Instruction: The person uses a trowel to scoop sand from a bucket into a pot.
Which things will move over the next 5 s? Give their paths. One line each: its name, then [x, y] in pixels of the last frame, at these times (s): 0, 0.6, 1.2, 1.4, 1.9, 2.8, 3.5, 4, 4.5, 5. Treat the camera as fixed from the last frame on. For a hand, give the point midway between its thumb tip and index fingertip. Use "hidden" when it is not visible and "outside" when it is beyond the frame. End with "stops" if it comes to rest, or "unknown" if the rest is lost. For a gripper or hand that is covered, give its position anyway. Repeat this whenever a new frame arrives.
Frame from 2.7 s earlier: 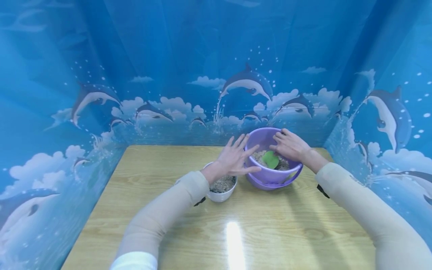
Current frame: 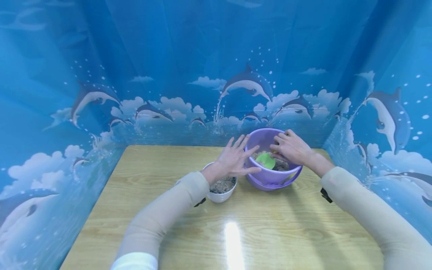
green trowel with yellow handle: [269, 159] [270, 158] [274, 157] [276, 156] [278, 155] [279, 153] [276, 151] [276, 151] [272, 151] [266, 152]
right hand: [272, 155] [275, 154] [279, 152] [281, 152] [283, 152] [285, 150] [284, 149] [283, 148] [278, 147] [272, 148]

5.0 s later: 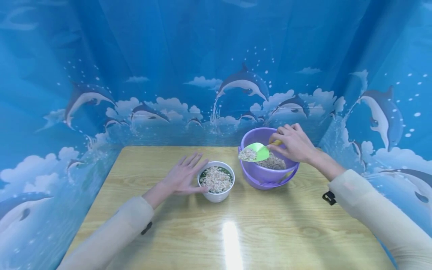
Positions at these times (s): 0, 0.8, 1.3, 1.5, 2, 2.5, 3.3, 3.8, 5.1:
green trowel with yellow handle: [263, 151] [249, 155] [242, 158] [240, 158] [234, 161] [230, 163] [225, 164] [224, 165] [231, 160]
right hand: [269, 147] [254, 150] [247, 152] [245, 153] [240, 155] [236, 157] [230, 158] [229, 158] [234, 154]

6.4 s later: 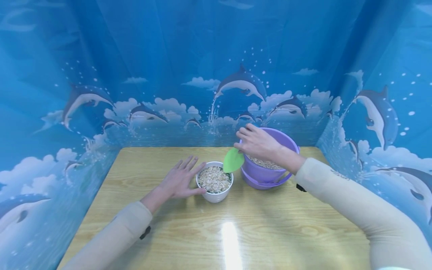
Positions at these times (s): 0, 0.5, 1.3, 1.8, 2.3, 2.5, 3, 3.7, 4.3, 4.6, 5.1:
green trowel with yellow handle: [236, 158] [236, 157] [241, 158] [248, 157] [257, 153] [260, 152] [268, 149] [274, 148] stops
right hand: [237, 151] [239, 150] [247, 151] [257, 151] [267, 148] [270, 148] [279, 146] [284, 143] stops

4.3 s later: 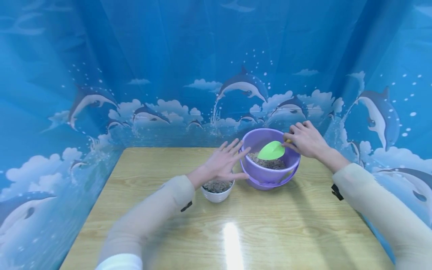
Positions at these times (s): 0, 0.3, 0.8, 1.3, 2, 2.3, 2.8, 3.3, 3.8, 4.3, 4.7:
green trowel with yellow handle: [276, 149] [277, 149] [277, 149] [278, 148] [281, 146] [281, 148] [277, 150] [273, 153] [273, 153] [267, 156] [264, 157]
right hand: [285, 144] [284, 144] [283, 143] [283, 141] [283, 139] [283, 141] [280, 145] [276, 146] [276, 146] [270, 150] [267, 152]

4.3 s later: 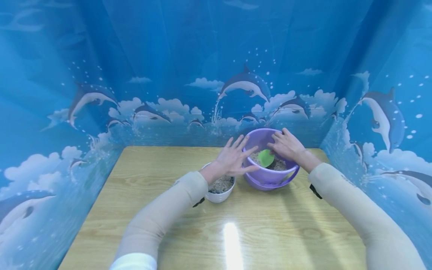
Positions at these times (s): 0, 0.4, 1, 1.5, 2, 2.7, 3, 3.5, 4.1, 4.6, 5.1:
green trowel with yellow handle: [268, 156] [265, 157] [265, 158] [266, 158] [268, 157] [272, 158] [274, 158] [276, 156] [277, 156] [276, 154] [275, 152]
right hand: [271, 150] [269, 152] [270, 154] [271, 153] [274, 153] [277, 153] [278, 154] [282, 153] stops

